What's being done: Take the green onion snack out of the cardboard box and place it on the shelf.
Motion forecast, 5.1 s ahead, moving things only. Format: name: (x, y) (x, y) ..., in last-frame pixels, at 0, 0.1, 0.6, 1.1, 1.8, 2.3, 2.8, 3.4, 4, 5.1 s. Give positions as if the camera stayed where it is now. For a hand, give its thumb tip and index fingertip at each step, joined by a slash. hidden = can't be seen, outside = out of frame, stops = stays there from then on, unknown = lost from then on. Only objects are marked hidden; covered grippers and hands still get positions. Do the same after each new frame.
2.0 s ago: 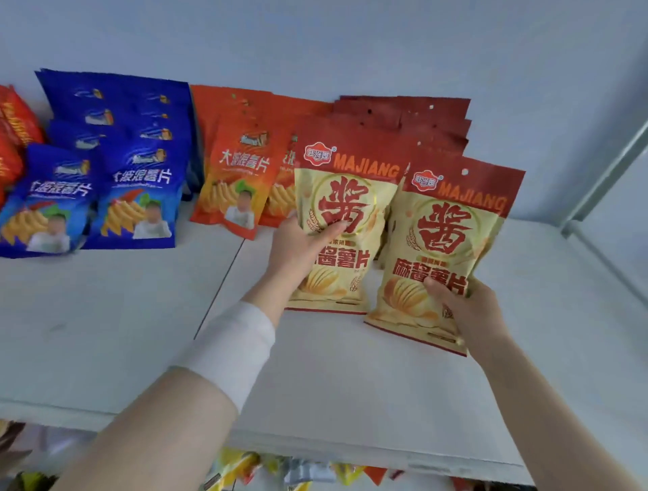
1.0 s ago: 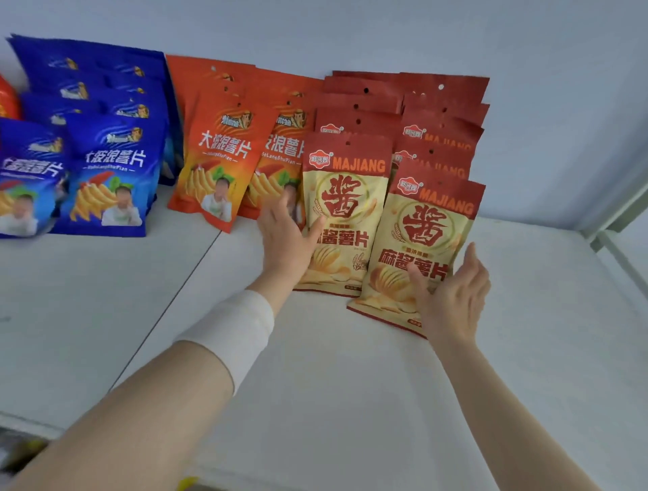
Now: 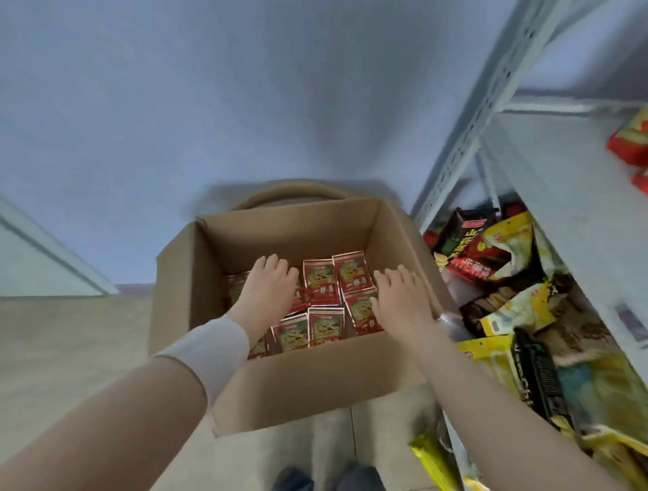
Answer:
red green onion snack packet: (237, 286) (237, 286) (237, 286) (251, 294) (250, 250) (402, 225) hidden hidden hidden hidden
red green onion snack packet: (321, 280) (321, 280) (321, 280) (319, 282) (350, 259) (522, 340) hidden hidden hidden hidden
left hand: (291, 282)/(291, 267) (276, 288)/(276, 273) (258, 308)/(242, 299) (263, 301)/(229, 303) (260, 258)/(252, 258) (404, 234)/(397, 222) unknown
right hand: (373, 289)/(377, 263) (352, 287)/(357, 266) (324, 300)/(332, 290) (315, 288)/(339, 283) (344, 260)/(351, 266) (484, 357)/(497, 347) unknown

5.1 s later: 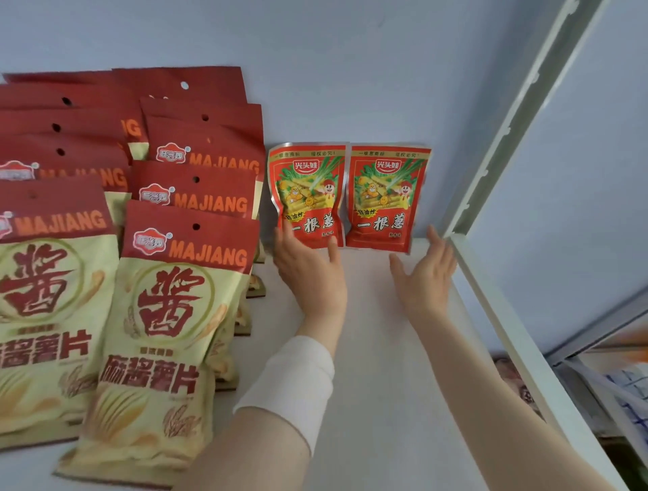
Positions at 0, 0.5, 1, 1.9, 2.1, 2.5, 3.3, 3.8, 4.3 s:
left hand: (331, 235)/(284, 218) (241, 445)/(242, 403) unknown
right hand: (394, 252)/(431, 225) (313, 448)/(320, 380) unknown

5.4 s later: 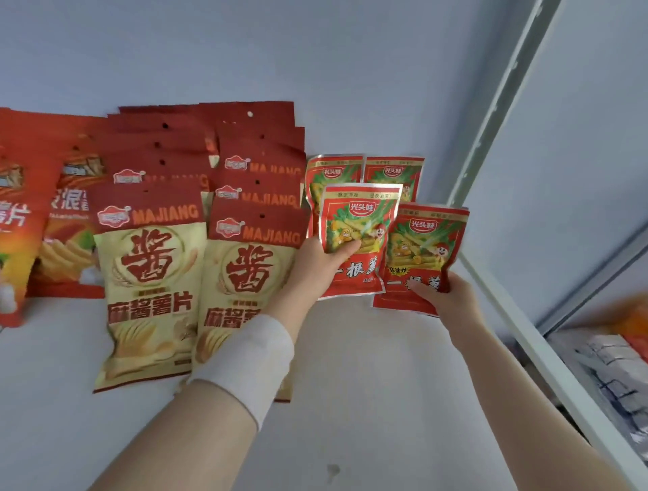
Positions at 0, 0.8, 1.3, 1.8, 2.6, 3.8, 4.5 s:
red green onion snack packet: (356, 240) (338, 215) (343, 213) (345, 189) stops
red green onion snack packet: (420, 258) (392, 219) (389, 215) (392, 191) stops
left hand: (359, 237)/(351, 237) (343, 208)/(320, 203) (352, 208)/(320, 188) (326, 298)/(330, 283) unknown
right hand: (407, 280)/(416, 273) (387, 229)/(401, 221) (391, 230)/(424, 211) (372, 313)/(376, 279) outside outside outside

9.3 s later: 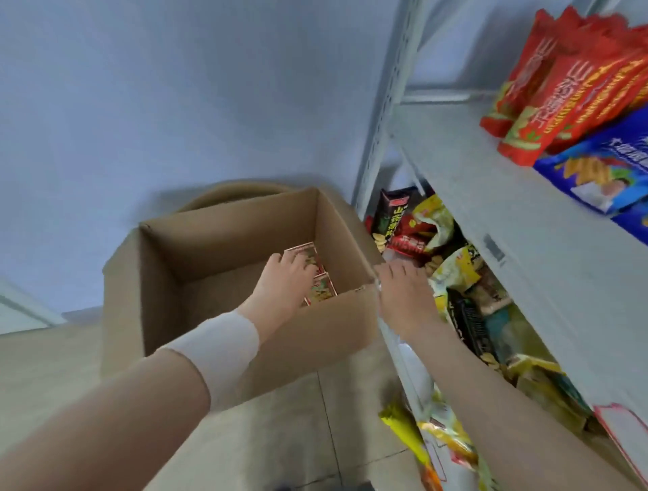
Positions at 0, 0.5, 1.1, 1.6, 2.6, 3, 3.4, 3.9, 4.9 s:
red green onion snack packet: (304, 258) (304, 258) (304, 260) (298, 262) (245, 211) (296, 182) (591, 302) hidden hidden
red green onion snack packet: (320, 290) (320, 290) (319, 298) (310, 307) (319, 232) (378, 262) outside hidden hidden
left hand: (298, 281)/(306, 266) (276, 272)/(277, 261) (303, 263)/(288, 265) (292, 264)/(288, 266) (242, 210)/(239, 211) (297, 178)/(295, 176) (594, 300)/(595, 290) unknown
right hand: (379, 307)/(384, 288) (323, 275)/(330, 268) (309, 307)/(330, 297) (308, 314)/(327, 303) (311, 245)/(319, 239) (362, 279)/(372, 274) outside unknown

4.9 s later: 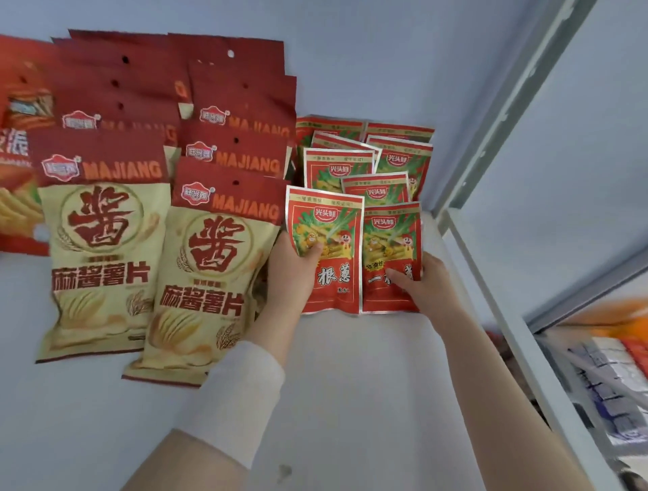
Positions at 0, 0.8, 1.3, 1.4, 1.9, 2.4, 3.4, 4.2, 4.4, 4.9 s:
cream and maroon sesame chips bag: (101, 243) (101, 243) (101, 243) (101, 243) (101, 243) (101, 243) (101, 243) (118, 243) (120, 231) (121, 232)
cream and maroon sesame chips bag: (210, 271) (210, 271) (210, 271) (210, 271) (210, 271) (210, 271) (210, 271) (222, 257) (228, 225) (233, 232)
red green onion snack packet: (324, 250) (331, 219) (335, 197) (336, 195) (331, 195) (330, 199) stops
red green onion snack packet: (390, 257) (403, 229) (396, 212) (397, 209) (398, 205) (395, 208) stops
left hand: (320, 235)/(308, 227) (328, 206)/(310, 202) (329, 190)/(303, 168) (330, 189)/(301, 164) (329, 192)/(318, 175) (352, 194)/(339, 168) (125, 346)/(141, 308) (99, 240)/(64, 213) (100, 234)/(64, 205) (102, 235)/(66, 210)
right hand: (382, 261)/(393, 252) (397, 240)/(419, 234) (391, 225)/(431, 198) (392, 223)/(435, 194) (383, 224)/(415, 194) (389, 220)/(420, 188) (245, 350)/(248, 301) (205, 295)/(250, 284) (213, 269)/(254, 254) (213, 280)/(273, 248)

